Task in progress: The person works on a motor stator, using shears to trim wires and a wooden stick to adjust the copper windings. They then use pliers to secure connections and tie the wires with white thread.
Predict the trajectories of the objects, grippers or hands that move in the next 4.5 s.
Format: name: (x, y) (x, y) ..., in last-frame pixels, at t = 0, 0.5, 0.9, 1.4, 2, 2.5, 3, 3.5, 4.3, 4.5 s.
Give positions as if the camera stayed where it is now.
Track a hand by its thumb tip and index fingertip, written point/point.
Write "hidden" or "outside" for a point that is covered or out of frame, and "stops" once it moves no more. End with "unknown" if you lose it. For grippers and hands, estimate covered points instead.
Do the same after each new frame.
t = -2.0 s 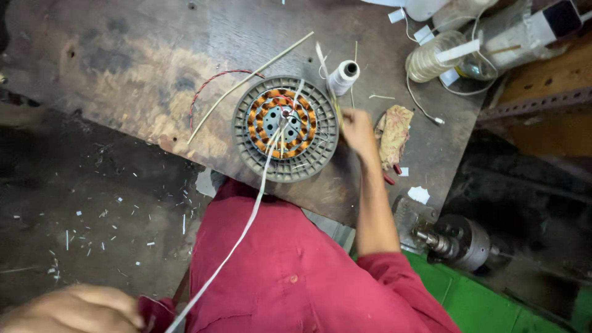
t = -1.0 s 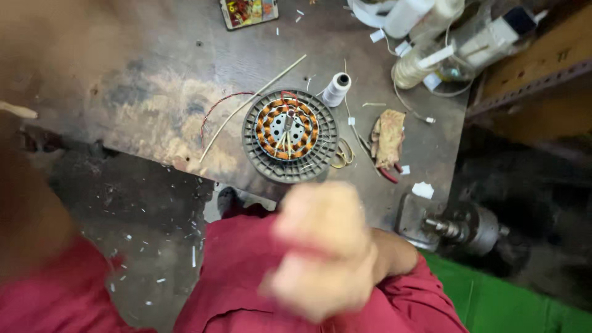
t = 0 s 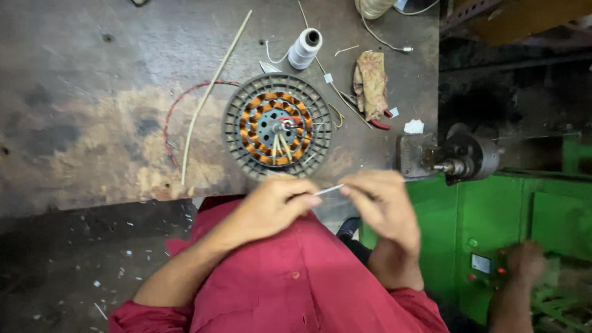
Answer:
motor stator with copper windings and shaft: (276, 129) (276, 129) (276, 129) (296, 131) (298, 130) (300, 132) (299, 134) (300, 135) (301, 130) (304, 129)
length of white thread: (328, 190) (330, 178) (316, 163) (316, 188) hidden hidden hidden hidden hidden (294, 164)
left hand: (317, 199)/(316, 193) (331, 180)/(321, 180) (299, 173)/(287, 162) (305, 176)/(278, 120) (289, 177)/(272, 132) (285, 174)/(274, 141) (282, 172)/(278, 138) (290, 176)/(284, 132) (297, 173)/(288, 147) (296, 171)/(286, 146)
right hand: (347, 191)/(343, 184) (336, 194)/(335, 147) (331, 160)/(329, 154) (313, 139)/(311, 130) (311, 135)/(313, 133) (311, 138)/(310, 130) (316, 143)/(311, 130) (314, 142)/(312, 133) (311, 134)/(312, 128) (315, 133)/(316, 126)

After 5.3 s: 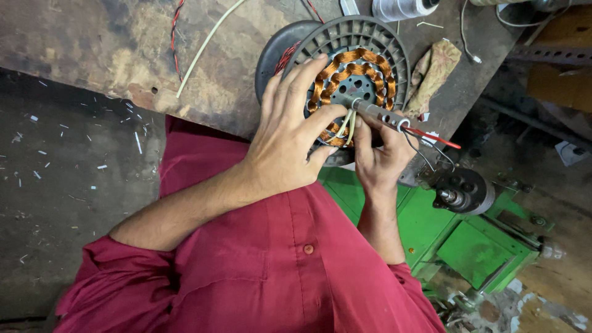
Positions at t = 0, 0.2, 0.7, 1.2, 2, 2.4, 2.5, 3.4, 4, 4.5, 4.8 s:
motor stator with copper windings and shaft: (352, 98) (353, 95) (351, 93) (358, 87) (366, 102) (363, 100) (361, 98) (342, 78) (353, 79) (370, 85) (372, 85)
length of white thread: (329, 140) hidden hidden hidden hidden hidden hidden hidden hidden hidden (353, 113)
left hand: (332, 151)/(340, 113) (335, 154)/(341, 114) (337, 126)/(340, 112) (350, 115)/(343, 106) (342, 124)/(346, 114) (341, 121)/(344, 112) (343, 119)/(344, 111) (334, 116)/(341, 101) (349, 113)/(343, 100) (355, 115)/(356, 103) (353, 116)/(356, 103)
right hand: (360, 117)/(364, 113) (359, 117)/(363, 115) (364, 121)/(364, 116) (360, 116)/(363, 111) (356, 122)/(364, 117) (359, 119)/(362, 113) (360, 118)/(362, 112) (361, 126)/(365, 109) (356, 135)/(361, 119) (360, 134)/(364, 119) (360, 133)/(363, 119)

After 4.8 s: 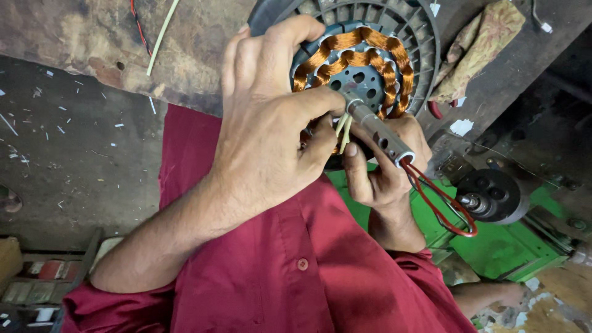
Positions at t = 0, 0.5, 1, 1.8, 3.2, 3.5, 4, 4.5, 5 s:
motor stator with copper windings and shaft: (352, 90) (364, 97) (362, 109) (359, 112) (359, 112) (359, 112) (359, 112) (368, 124) (362, 127)
length of white thread: (335, 119) (335, 117) (334, 115) (322, 190) (336, 164) (364, 155) (346, 141) (355, 192) (337, 144)
left hand: (329, 129)/(333, 110) (342, 137)/(333, 125) (305, 115)/(306, 102) (337, 182)/(332, 175) (299, 180)/(290, 176) (326, 190)/(306, 190) (281, 181)/(283, 185) (344, 222)/(346, 207) (338, 197)/(350, 135)
right hand: (348, 142)/(353, 124) (352, 143)/(358, 123) (366, 151)/(376, 133) (352, 203)/(364, 204) (437, 210)/(417, 203) (462, 166)/(430, 159) (453, 157)/(432, 155) (359, 210)/(365, 200) (415, 159)/(420, 158)

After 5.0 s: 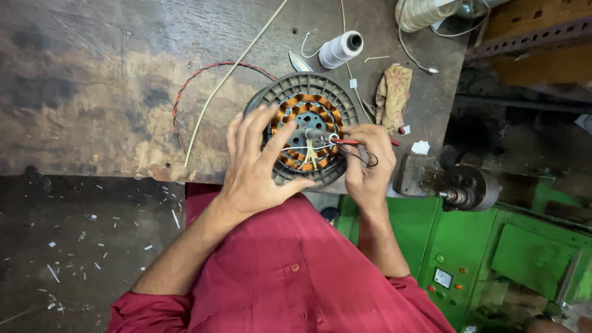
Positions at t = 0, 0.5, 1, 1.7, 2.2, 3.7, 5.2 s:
motor stator with copper windings and shaft: (307, 133) (301, 134) (302, 134) (302, 134) (302, 134) (295, 124) (317, 153)
length of white thread: (296, 148) (277, 150) (282, 195) (305, 178) (291, 181) (291, 146) (297, 189)
left hand: (308, 181)/(292, 129) (286, 176)/(251, 124) (263, 250)/(263, 246) (293, 218)/(294, 210) (282, 213)/(283, 207) (296, 177)/(303, 156) (307, 116)/(327, 96)
right hand: (348, 144)/(348, 140) (322, 149)/(323, 138) (317, 208)/(311, 198) (307, 224)/(308, 188) (288, 211)/(285, 196) (315, 154)/(318, 150) (357, 182)/(370, 170)

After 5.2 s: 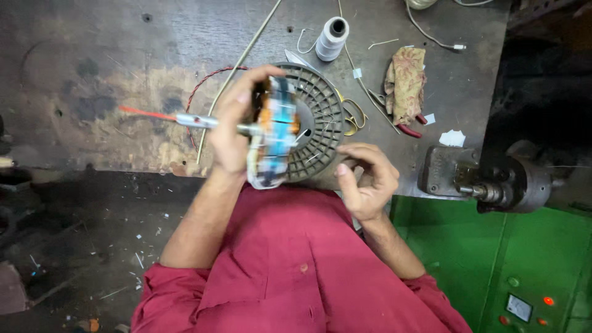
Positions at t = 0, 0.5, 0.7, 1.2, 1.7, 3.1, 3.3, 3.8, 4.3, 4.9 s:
motor stator with copper windings and shaft: (276, 131) (259, 153) (257, 152) (241, 146) (268, 163) (283, 127) (282, 122) (279, 117) stops
length of white thread: (253, 166) (279, 166) (276, 174) (318, 195) (303, 202) (291, 175) (294, 166) (303, 141) (303, 148) (296, 141)
left hand: (250, 92)/(281, 72) (232, 114)/(285, 95) (233, 112)/(280, 95) (214, 111)/(255, 92) (263, 142)/(270, 112) (317, 133)/(287, 109) (317, 130)/(290, 94) (297, 156)/(293, 155) (288, 175)/(292, 167) (287, 161)/(295, 161)
right hand: (340, 165)/(351, 150) (277, 181)/(262, 175) (298, 187)/(298, 177) (486, 172)/(533, 175) (296, 187)/(287, 192) (292, 168)/(283, 162) (293, 163)/(287, 171) (292, 178)/(290, 175) (312, 153)/(307, 146) (297, 161)/(300, 145)

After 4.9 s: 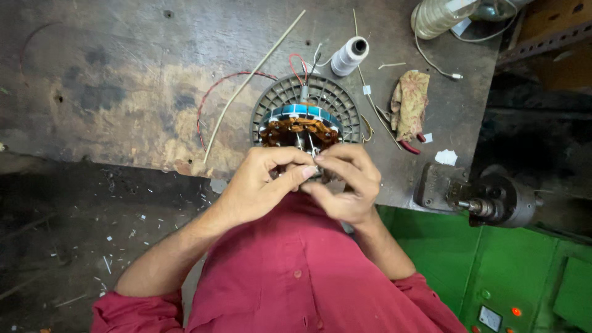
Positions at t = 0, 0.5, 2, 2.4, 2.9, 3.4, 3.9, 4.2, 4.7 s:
motor stator with copper windings and shaft: (301, 129) (301, 129) (303, 146) (305, 139) stops
length of white thread: (312, 152) (331, 180) (337, 156) (328, 157) (312, 178) (315, 193) (312, 165) (309, 159) (313, 171)
left hand: (309, 170)/(314, 171) (307, 171)/(310, 168) (288, 198)/(286, 189) (304, 199)/(308, 184) (311, 181)/(318, 176) (315, 182)/(315, 180) (317, 183)/(315, 179) (307, 180)/(308, 170) (316, 180)/(312, 176)
right hand: (315, 171)/(322, 156) (372, 201)/(373, 194) (394, 142)/(378, 164) (387, 180)/(368, 188) (331, 217)/(331, 200) (347, 215)/(344, 200) (328, 177)/(328, 172) (318, 165)/(318, 165) (315, 177)/(324, 174)

